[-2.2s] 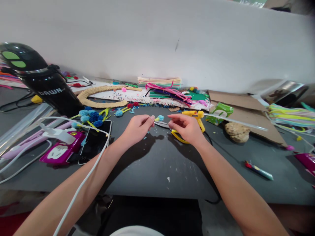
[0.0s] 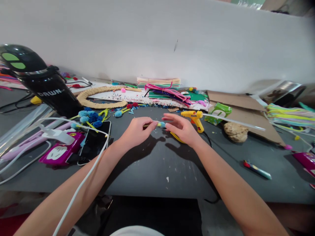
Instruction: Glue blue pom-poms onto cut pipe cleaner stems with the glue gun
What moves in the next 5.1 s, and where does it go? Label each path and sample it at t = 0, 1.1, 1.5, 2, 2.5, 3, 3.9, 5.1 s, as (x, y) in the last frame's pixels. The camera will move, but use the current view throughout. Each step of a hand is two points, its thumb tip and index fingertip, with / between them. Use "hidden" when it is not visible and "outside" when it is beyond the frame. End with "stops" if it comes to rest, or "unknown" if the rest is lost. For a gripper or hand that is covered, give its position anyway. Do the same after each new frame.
right hand: (167, 125)/(164, 118) (162, 129)/(160, 128) (166, 123)/(160, 125) (163, 126)/(161, 126) (164, 125)/(162, 125) (169, 124)/(165, 119) (169, 125)/(165, 118) (169, 124)/(166, 117)

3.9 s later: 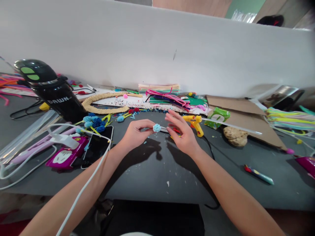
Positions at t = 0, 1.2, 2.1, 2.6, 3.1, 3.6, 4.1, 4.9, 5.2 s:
yellow-green pipe cleaner stem with light blue pom-pom: (157, 128) (162, 124) (159, 125) (154, 122) (155, 123) stops
yellow hot glue gun: (194, 121) (194, 121) (194, 121) (194, 121) (194, 121) (194, 121) (194, 121) (194, 119) (190, 114)
left hand: (157, 131)/(158, 131) (160, 131)/(159, 136) (154, 127)/(154, 130) (150, 124)/(149, 129) (152, 125)/(150, 130) stops
right hand: (168, 130)/(164, 123) (168, 129)/(165, 122) (164, 128)/(164, 125) (146, 146)/(145, 145) (166, 134)/(161, 133) (162, 134)/(159, 133) (170, 133)/(168, 134) (193, 126)/(196, 126) (186, 120)/(188, 119)

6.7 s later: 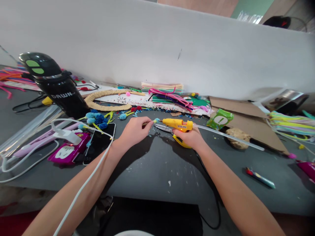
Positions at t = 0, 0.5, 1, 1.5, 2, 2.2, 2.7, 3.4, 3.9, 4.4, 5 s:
yellow-green pipe cleaner stem with light blue pom-pom: (156, 121) (156, 121) (157, 121) (157, 121) (157, 121) (158, 121) (158, 122) (159, 122) (159, 123) stops
yellow hot glue gun: (180, 125) (180, 125) (180, 126) (180, 126) (181, 125) (184, 124) (194, 120) stops
right hand: (174, 131)/(173, 131) (175, 132)/(177, 134) (175, 132)/(177, 135) (175, 132)/(177, 135) (177, 132)/(177, 134) (179, 130)/(178, 131) (189, 125)/(191, 125) (210, 133)/(206, 130) (184, 140)/(178, 141) (218, 159)/(212, 154) (223, 161)/(225, 165)

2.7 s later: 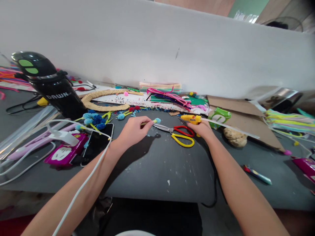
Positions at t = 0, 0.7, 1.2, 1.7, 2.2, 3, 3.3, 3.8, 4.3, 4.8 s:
yellow-green pipe cleaner stem with light blue pom-pom: (157, 121) (157, 121) (158, 123) (159, 123) (160, 124) (161, 119) (163, 121) (163, 122) (162, 120) (162, 119)
left hand: (154, 123)/(151, 128) (154, 123)/(152, 128) (154, 124)/(152, 129) (156, 126)/(153, 129) (156, 126)/(154, 130) (161, 122)/(157, 127) (162, 123)/(159, 128) (161, 125)/(159, 131) stops
right hand: (188, 124)/(190, 125) (209, 132)/(204, 129) (183, 139)/(176, 140) (216, 157)/(210, 153) (221, 159)/(223, 163) (161, 132)/(163, 132) stops

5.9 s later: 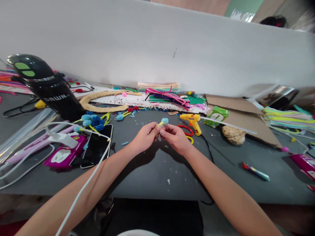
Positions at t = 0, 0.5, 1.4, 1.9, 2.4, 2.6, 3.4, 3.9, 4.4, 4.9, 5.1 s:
right hand: (162, 132)/(163, 134) (162, 130)/(162, 131) (162, 130)/(162, 131) (164, 129)/(164, 131) (168, 127)/(167, 128) (167, 127)/(167, 129) (168, 127)/(168, 129) (168, 127)/(168, 130) (169, 126)/(170, 128) (169, 130)/(167, 123) (169, 129)/(169, 127)

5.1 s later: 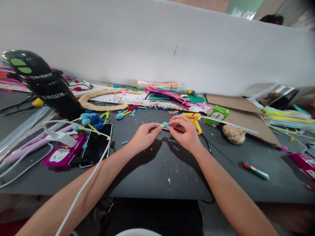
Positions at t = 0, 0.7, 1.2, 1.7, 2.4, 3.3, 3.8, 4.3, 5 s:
yellow-green pipe cleaner stem with light blue pom-pom: (164, 125) (164, 125) (165, 132) stops
left hand: (163, 128)/(159, 136) (162, 128)/(158, 136) (163, 133)/(157, 141) stops
right hand: (170, 128)/(169, 125) (171, 128)/(170, 125) (168, 135)/(165, 130) (167, 134)/(165, 131) (167, 134)/(166, 131) (168, 133)/(165, 131) (172, 131)/(166, 127) stops

